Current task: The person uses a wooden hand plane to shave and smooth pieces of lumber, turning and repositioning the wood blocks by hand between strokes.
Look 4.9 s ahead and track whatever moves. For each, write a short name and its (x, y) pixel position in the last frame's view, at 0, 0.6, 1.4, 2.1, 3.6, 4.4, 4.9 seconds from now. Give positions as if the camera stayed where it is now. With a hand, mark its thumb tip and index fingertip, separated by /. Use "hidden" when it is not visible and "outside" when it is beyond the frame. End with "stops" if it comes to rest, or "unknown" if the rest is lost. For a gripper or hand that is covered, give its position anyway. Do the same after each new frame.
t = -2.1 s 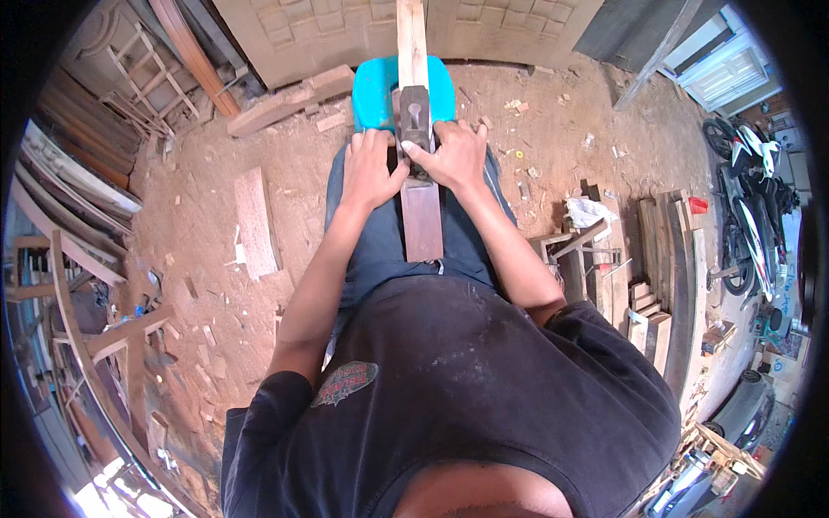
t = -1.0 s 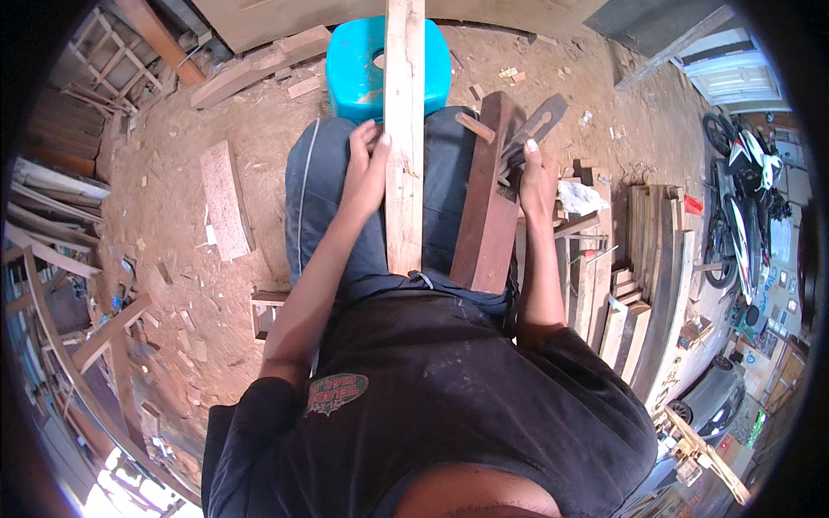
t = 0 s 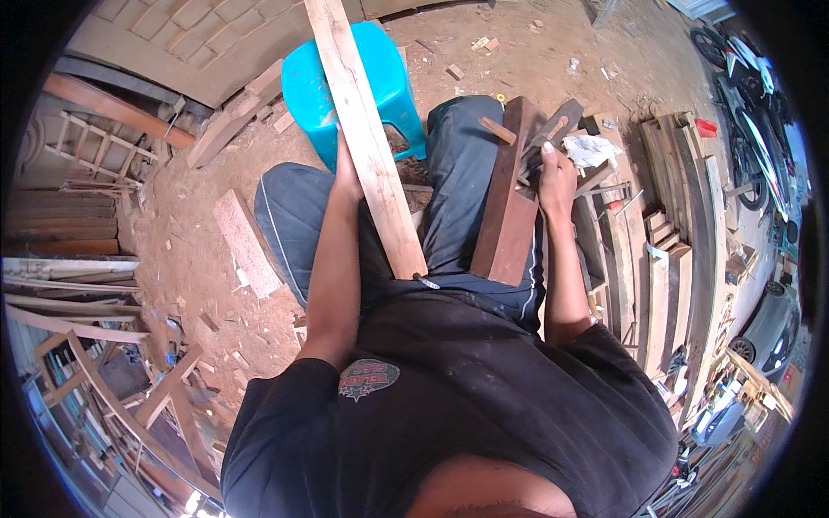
dark wooden hand plane: (513, 190) (513, 189) (519, 177) (600, 166) (602, 189) (594, 203) (577, 224)
long pale lumber block: (367, 136) (354, 132) (354, 129) (330, 135) (332, 152) (327, 140) (333, 143)
left hand: (337, 124)/(380, 127) (321, 121)/(354, 119) (315, 122)/(351, 119) (320, 142)/(345, 145) (329, 144)/(352, 147) stops
right hand: (543, 144)/(541, 149) (544, 146)/(541, 166) (538, 136)/(546, 139) (569, 141)/(562, 155) (574, 160)/(564, 173) (567, 171)/(554, 179) (553, 181)/(528, 179)

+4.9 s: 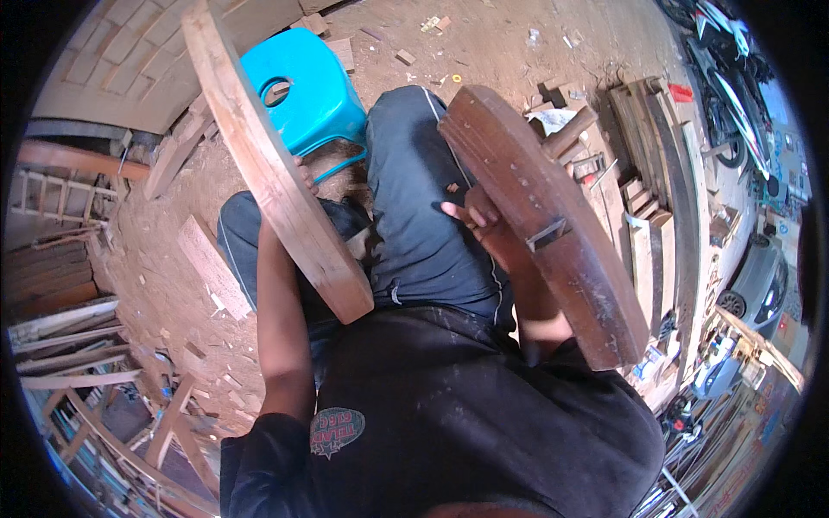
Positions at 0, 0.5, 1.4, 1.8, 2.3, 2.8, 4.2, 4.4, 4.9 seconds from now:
dark wooden hand plane: (549, 227) (564, 226) (509, 225) (469, 202) (454, 204) (453, 210) (462, 194) (463, 193) (460, 187)
long pale lumber block: (268, 171) (284, 166) (319, 170) (306, 151) (281, 156) (281, 155) (271, 151) (276, 153) (271, 158)
left hand: (274, 164)/(297, 162) (258, 159)/(303, 155) (269, 158)/(321, 140) (270, 172)/(291, 161) (239, 65)/(206, 60) (219, 19)/(191, 26) (306, 157)/(239, 140) (282, 155)/(232, 134) (238, 180)/(276, 119)
right hand: (517, 180)/(487, 181) (492, 179)/(457, 182) (480, 180)/(440, 186) (471, 169)/(430, 176) (467, 165)/(422, 174) (460, 164)/(414, 173) (472, 141)/(419, 131) (475, 141)/(422, 130) (472, 135)/(417, 125)

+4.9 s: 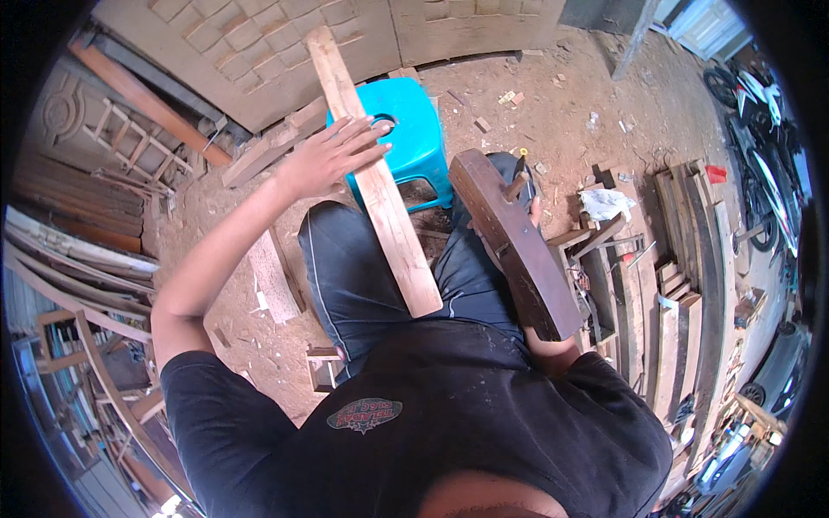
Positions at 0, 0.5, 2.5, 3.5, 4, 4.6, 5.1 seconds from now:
dark wooden hand plane: (516, 241) (508, 265) hidden hidden hidden (524, 249) (534, 249)
long pale lumber block: (372, 175) (364, 174) (400, 109) (383, 107) stops
turquoise plastic stool: (395, 135) (395, 135) (395, 135) (395, 135) (388, 152) (396, 156) (388, 178)
left hand: (338, 184)/(387, 144) (355, 183)/(370, 155) (416, 126)/(388, 98) (422, 139)/(399, 118) (362, 154)/(382, 154) (372, 158)/(387, 154) (367, 177)/(380, 174)
right hand: (532, 198)/(489, 182) (529, 222)/(488, 210) unknown

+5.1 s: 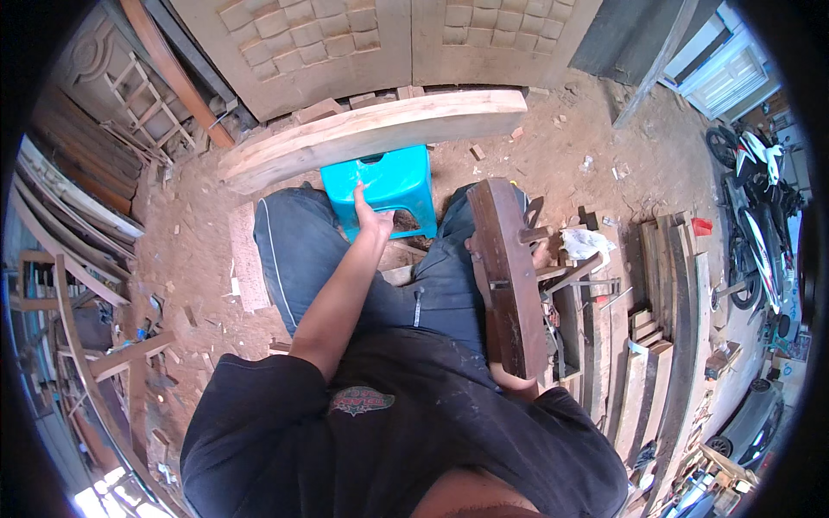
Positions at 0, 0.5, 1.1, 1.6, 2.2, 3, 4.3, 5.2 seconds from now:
dark wooden hand plane: (508, 275) (506, 271) (504, 264) (523, 288) (539, 257) (295, 165) (317, 166) (373, 151)
long pale lumber block: (370, 129) (370, 129) (370, 129) (370, 129) (370, 129) (370, 129) (433, 161) (481, 151)
turquoise plastic stool: (378, 185) (377, 197) (377, 197) (381, 198) (376, 202) (387, 198) (381, 175) (381, 175)
left hand: (359, 180)/(371, 180) (359, 198)/(371, 197) (361, 205)/(373, 203) (366, 204)/(379, 200) (363, 220)/(377, 220) (397, 216)/(412, 227) (205, 195)/(230, 196) (264, 165)/(264, 184)
right hand: (529, 228)/(490, 212) (528, 263)/(490, 253) (531, 270)/(494, 262) (562, 285)/(528, 278) (576, 205)/(545, 195) (299, 176)/(282, 146) (276, 199)/(283, 156) (321, 180)/(330, 144)

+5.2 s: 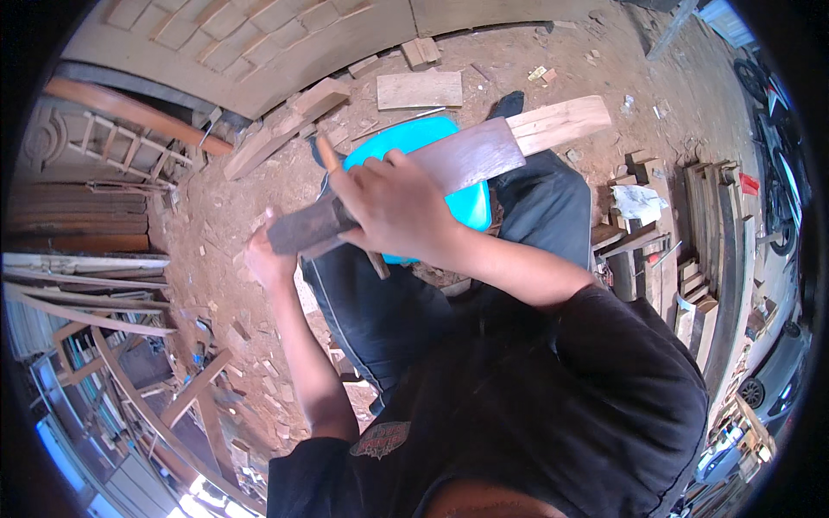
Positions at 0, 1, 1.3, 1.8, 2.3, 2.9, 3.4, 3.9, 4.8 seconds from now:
dark wooden hand plane: (408, 181) (575, 123) (442, 164) (533, 133) (611, 106) (518, 134) (515, 111) (628, 102) (484, 146)
long pale lumber block: (531, 132) (435, 175) (492, 146) (413, 171) (432, 159) (409, 170) (424, 166) (428, 158) (382, 174)
left hand: (271, 211)/(280, 225) (261, 215)/(267, 230) (269, 206)/(274, 225) (270, 205)/(272, 218) (275, 198)/(280, 216) (277, 196)/(281, 214) (273, 199)/(277, 214) (269, 197)/(272, 207) (270, 193)/(274, 208)
right hand: (350, 233)/(349, 189) (559, 130)/(562, 103) (407, 216)/(395, 174) (512, 148)/(512, 117) (617, 103)/(615, 82) (504, 147)/(498, 111) (483, 121)/(489, 95) (628, 98)/(631, 81) (448, 171)/(452, 145)

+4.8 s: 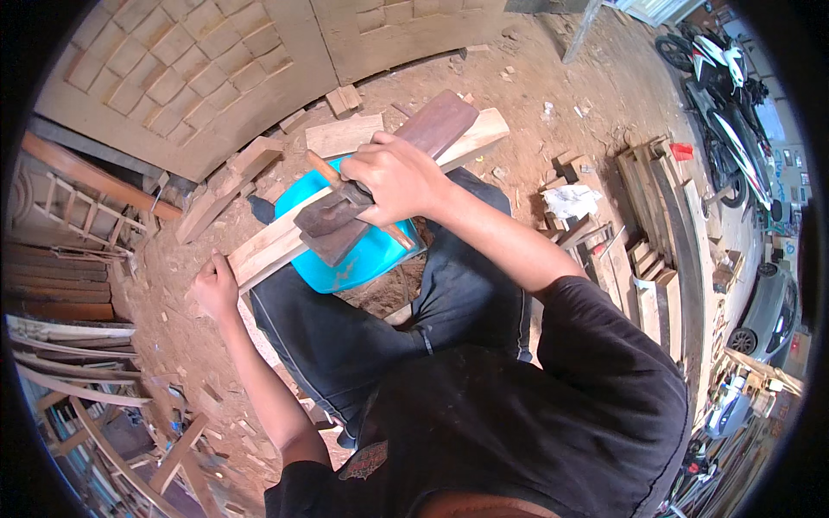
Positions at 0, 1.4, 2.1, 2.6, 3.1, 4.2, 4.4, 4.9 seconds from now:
dark wooden hand plane: (385, 177) (598, 174) (547, 242) (503, 256) (496, 292) (506, 279) (511, 281) (467, 273)
long pale lumber block: (311, 220) (362, 181) (350, 177) (331, 206) stops
left hand: (214, 249)/(220, 264) (217, 241)/(220, 254) (225, 232)/(226, 231) (385, 334)/(380, 302) (450, 353)/(429, 309) (466, 360)/(460, 314) (475, 359)/(453, 308) (463, 350)/(397, 287)
right hand: (357, 206)/(355, 182) (613, 165)/(612, 170) (589, 213)/(552, 204) (527, 217)/(500, 213) (509, 236)/(483, 240) (510, 244)/(479, 244) (523, 248)/(493, 240) (520, 263)/(482, 248)

